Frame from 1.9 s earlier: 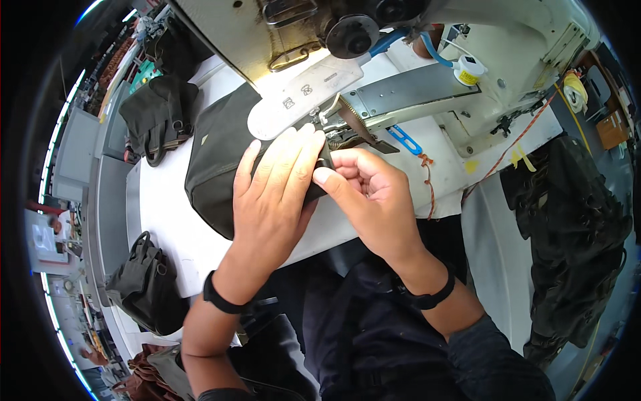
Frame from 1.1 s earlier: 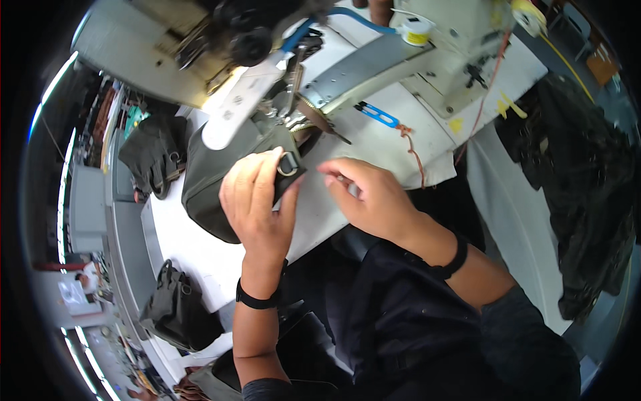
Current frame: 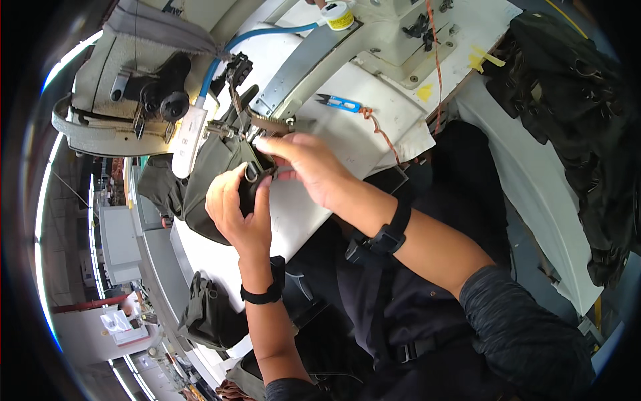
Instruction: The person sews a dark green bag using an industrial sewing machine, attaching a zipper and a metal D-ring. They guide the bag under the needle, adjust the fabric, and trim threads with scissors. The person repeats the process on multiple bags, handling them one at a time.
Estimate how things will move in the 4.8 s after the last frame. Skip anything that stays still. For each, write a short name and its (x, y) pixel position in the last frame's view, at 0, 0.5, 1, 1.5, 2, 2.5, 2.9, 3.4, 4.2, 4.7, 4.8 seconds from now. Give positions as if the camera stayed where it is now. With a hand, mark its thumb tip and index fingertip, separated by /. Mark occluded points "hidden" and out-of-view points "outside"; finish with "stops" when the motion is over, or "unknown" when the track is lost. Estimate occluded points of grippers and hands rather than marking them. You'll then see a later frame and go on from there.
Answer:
dark green bag with zipper and D-ring: (218, 168) (218, 185) (214, 197) (211, 202) (208, 197) (215, 196) (211, 192) (210, 191) (209, 185) (201, 174) (202, 173)
left hand: (263, 181)/(244, 168) (269, 185)/(251, 169) (272, 180)/(252, 161) (272, 184)/(256, 156) (262, 166)/(249, 159) (260, 160)/(253, 159) (245, 153)/(243, 153) (244, 152)/(238, 149) (286, 171)/(245, 148) (262, 178)/(249, 150) (261, 178)/(249, 150)
right hand: (267, 139)/(267, 148) (293, 162)/(288, 153) (278, 172)/(266, 165) (286, 163)/(272, 158) (278, 149)/(268, 152) (284, 132)/(277, 152) (276, 123)/(267, 142) (278, 162)/(270, 151) (265, 147)/(266, 156) (264, 135)/(269, 149) (265, 134)/(271, 150)

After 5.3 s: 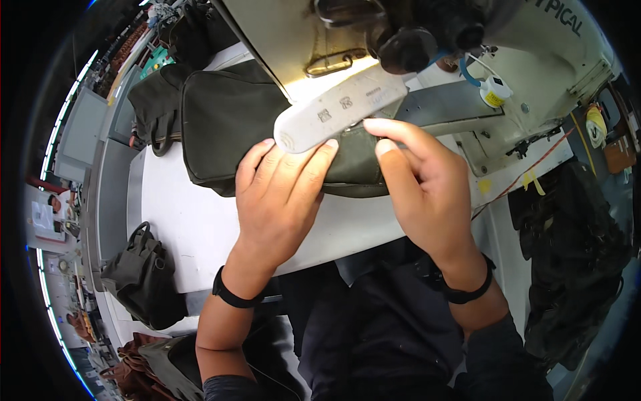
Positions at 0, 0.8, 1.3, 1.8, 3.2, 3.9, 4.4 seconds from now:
dark green bag with zipper and D-ring: (250, 125) (255, 121) stops
left hand: (307, 183)/(329, 147) (315, 173)/(333, 147) (312, 179)/(336, 149) (312, 174)/(335, 148) (308, 179)/(329, 146) (313, 175)/(336, 143) (308, 175)/(335, 143)
right hand: (386, 145)/(376, 130) (390, 133)/(369, 117) (361, 136)/(378, 165) (360, 134)/(383, 171) unknown

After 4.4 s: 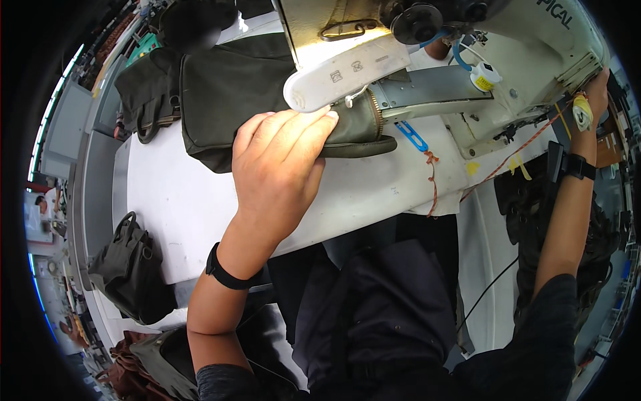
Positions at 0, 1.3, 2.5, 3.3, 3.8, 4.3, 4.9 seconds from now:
dark green bag with zipper and D-ring: (255, 95) (255, 100) (326, 113) (316, 104) (317, 104) (285, 74) (280, 67)
left hand: (303, 151)/(332, 118) (325, 154)/(338, 117) (307, 133)/(312, 96) (313, 131)/(328, 118) (314, 141)/(327, 121) (311, 146)/(328, 123) (322, 139)/(330, 122)

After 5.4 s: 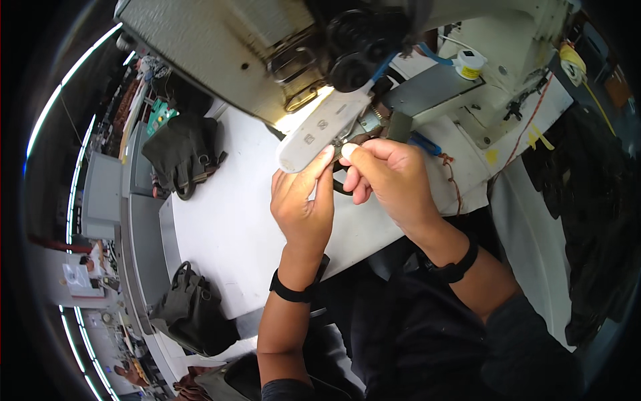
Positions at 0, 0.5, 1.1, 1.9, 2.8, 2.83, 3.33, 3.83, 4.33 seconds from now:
dark green bag with zipper and D-ring: (335, 140) (278, 110) (280, 110) (275, 97) (247, 110) (240, 114) (253, 213) (253, 245) (254, 241)
blue thread snips: (426, 144) (426, 144) (426, 144) (426, 144) (420, 143) (420, 141) (407, 137) (414, 153) (414, 153)
left hand: (328, 163)/(330, 149) (329, 171)/(331, 150) (330, 184)/(329, 149) (311, 152)/(319, 126) (271, 137)/(271, 106) (270, 144)/(266, 116) (290, 222)/(282, 208) (335, 239)/(323, 212) (335, 240)/(327, 213)

